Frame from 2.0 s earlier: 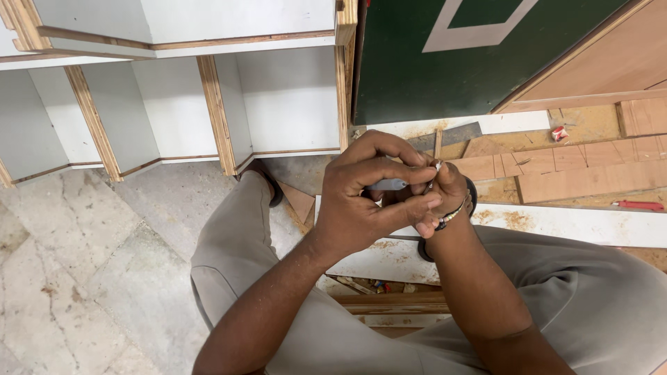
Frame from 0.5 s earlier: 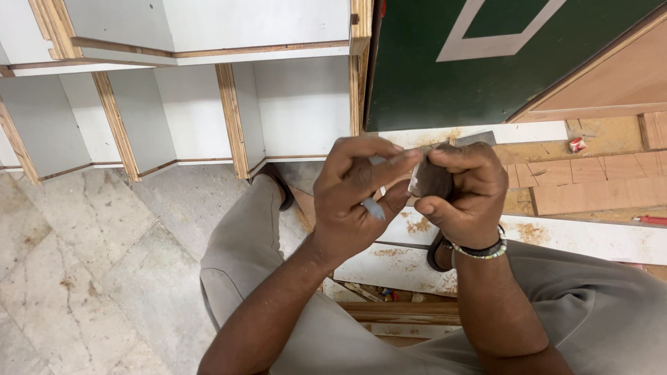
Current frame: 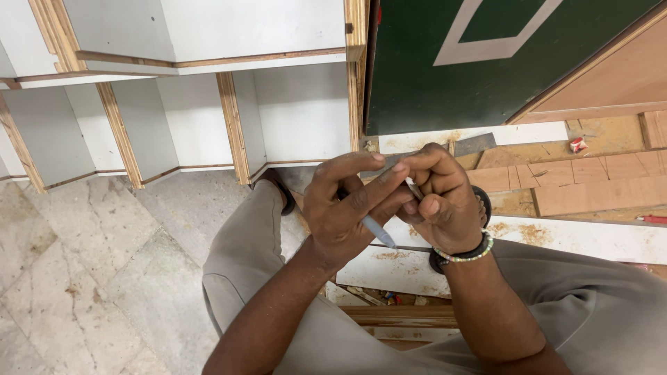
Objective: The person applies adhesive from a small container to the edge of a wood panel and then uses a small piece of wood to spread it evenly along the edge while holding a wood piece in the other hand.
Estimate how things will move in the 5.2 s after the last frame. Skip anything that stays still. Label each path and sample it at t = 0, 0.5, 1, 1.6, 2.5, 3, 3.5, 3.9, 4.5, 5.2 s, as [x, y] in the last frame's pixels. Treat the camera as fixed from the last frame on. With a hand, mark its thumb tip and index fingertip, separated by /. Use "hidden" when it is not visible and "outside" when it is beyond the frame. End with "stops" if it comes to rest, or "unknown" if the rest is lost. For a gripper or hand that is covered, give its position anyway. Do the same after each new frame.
grey pen: [375, 229] [384, 206] [390, 167] [357, 138] [339, 132] [344, 133] [350, 144] [345, 140] [355, 136] [344, 142]
flat metal scraper blade: [414, 187] [413, 172] [406, 169] [398, 167] [383, 141] [394, 148] [379, 160] [369, 154] [366, 145] [366, 140]
left hand: [413, 203]/[402, 171] [410, 185]/[395, 151] [406, 163]/[392, 150] [385, 152]/[374, 132] [368, 137]/[364, 137] [369, 140]/[368, 134] [368, 150]/[364, 151] [363, 146]/[354, 151] [376, 145]/[362, 132] [360, 146]/[354, 148]
right hand: [438, 204]/[411, 167] [445, 184]/[410, 157] [432, 152]/[430, 164] [399, 158]/[382, 159] [392, 146]/[383, 147] [396, 140]/[391, 151] [383, 154]/[376, 158] [374, 152]/[374, 159] [368, 147]/[364, 153] [370, 141]/[368, 147]

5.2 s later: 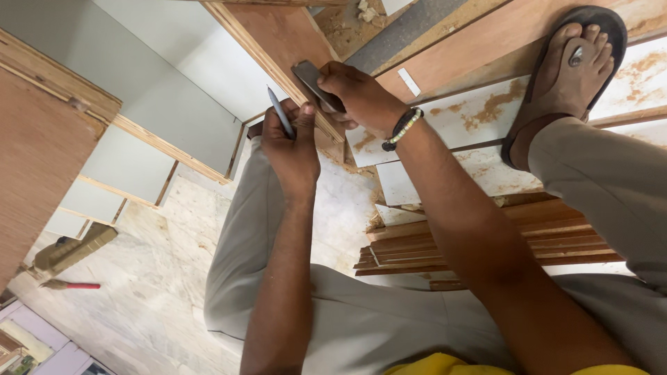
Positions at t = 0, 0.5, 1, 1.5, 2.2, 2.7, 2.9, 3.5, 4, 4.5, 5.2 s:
grey pen: [280, 112] [283, 110] [264, 98] stops
flat metal scraper blade: [315, 82] [325, 75] [317, 74] [306, 78] [302, 75] [309, 83] [312, 86] [312, 86] [308, 77] [306, 80] [313, 96]
left hand: [307, 105]/[302, 107] [309, 105]/[302, 112] [293, 90]/[284, 87] [292, 89]/[289, 92] [292, 89]/[289, 96] [294, 94]/[287, 97] [296, 89]/[294, 97] [294, 89]/[288, 95] [295, 92]/[289, 97] stops
right hand: [323, 80]/[324, 91] [322, 73]/[321, 71] [314, 83]/[324, 43] [308, 79]/[313, 71] [301, 76]/[311, 70] [306, 63]/[313, 62] [317, 93]/[320, 81] [317, 93]/[316, 80] [310, 82]/[310, 76] [310, 82]/[310, 78] [319, 102]/[315, 94]

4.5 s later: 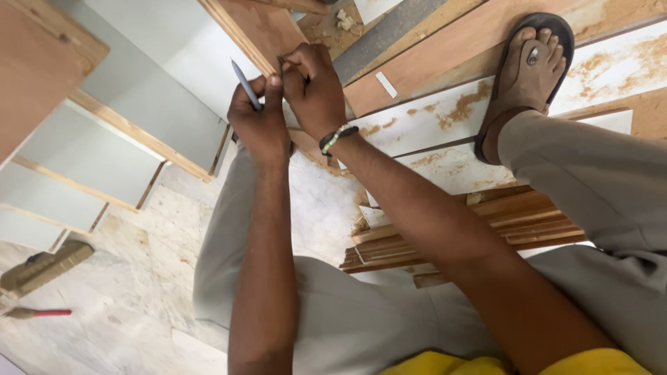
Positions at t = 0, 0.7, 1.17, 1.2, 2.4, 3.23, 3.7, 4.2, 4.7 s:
flat metal scraper blade: [286, 66] [292, 80] [286, 64] [287, 65] [310, 67] [306, 55] [302, 64] [297, 61] [293, 62]
right hand: [290, 67]/[289, 64] [298, 86]/[294, 78] [293, 72]/[292, 65] [293, 72]/[291, 66] [310, 44]/[311, 56] [298, 65]/[303, 39] [301, 69]/[303, 58] [297, 63]/[302, 56] [294, 60]/[300, 55]

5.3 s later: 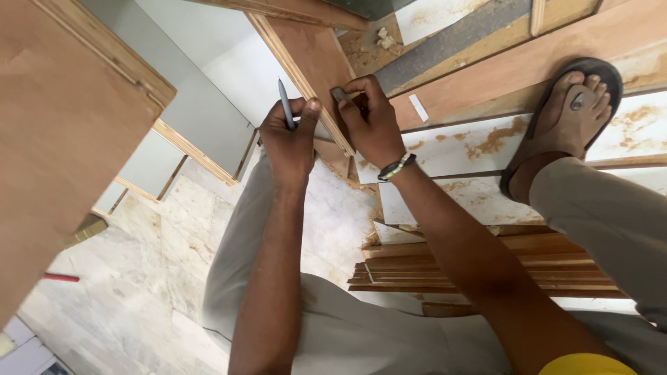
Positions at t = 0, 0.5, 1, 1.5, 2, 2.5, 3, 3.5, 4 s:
flat metal scraper blade: [342, 98] [333, 87] [332, 85] [330, 82] [345, 73] [333, 84] [332, 81] [334, 87] [311, 38]
right hand: [343, 101]/[349, 89] [338, 98]/[333, 78] [332, 91]/[333, 79] [329, 84]/[332, 79] [347, 74]/[345, 71] [337, 92]/[336, 75] [333, 85]/[337, 71] [338, 98]/[326, 72] [323, 43]/[320, 39]

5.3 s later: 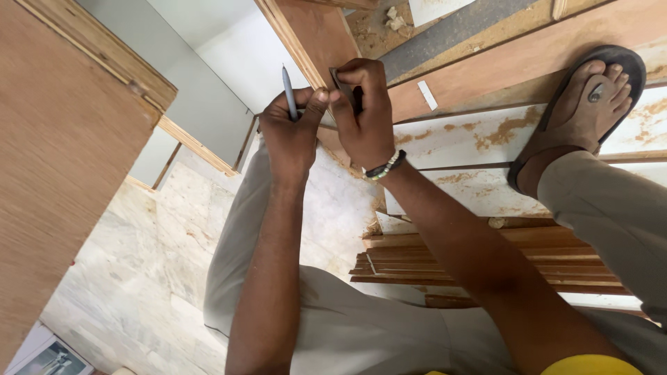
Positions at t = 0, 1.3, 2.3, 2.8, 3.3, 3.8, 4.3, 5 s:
flat metal scraper blade: [342, 84] [335, 73] [330, 66] [343, 52] [354, 40] [352, 71] [347, 72] [344, 66]
right hand: [335, 89]/[344, 76] [341, 84]/[339, 72] [339, 67]/[336, 73] [339, 26]/[341, 35] [374, 37]/[365, 36] [363, 64]/[354, 70] [355, 65]/[353, 79] [354, 59]/[353, 74]

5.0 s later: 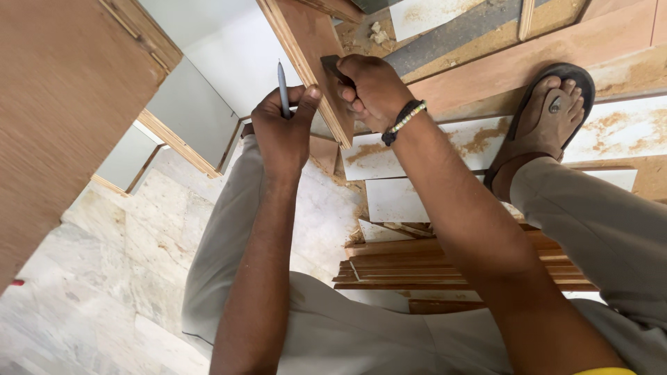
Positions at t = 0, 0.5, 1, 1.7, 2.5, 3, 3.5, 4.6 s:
right hand: [344, 63]/[342, 76] [344, 62]/[338, 74] [344, 68]/[334, 74] [344, 64]/[340, 71] [338, 60]/[333, 66] [342, 59]/[334, 68] [338, 56]/[332, 64] [343, 59]/[339, 73]

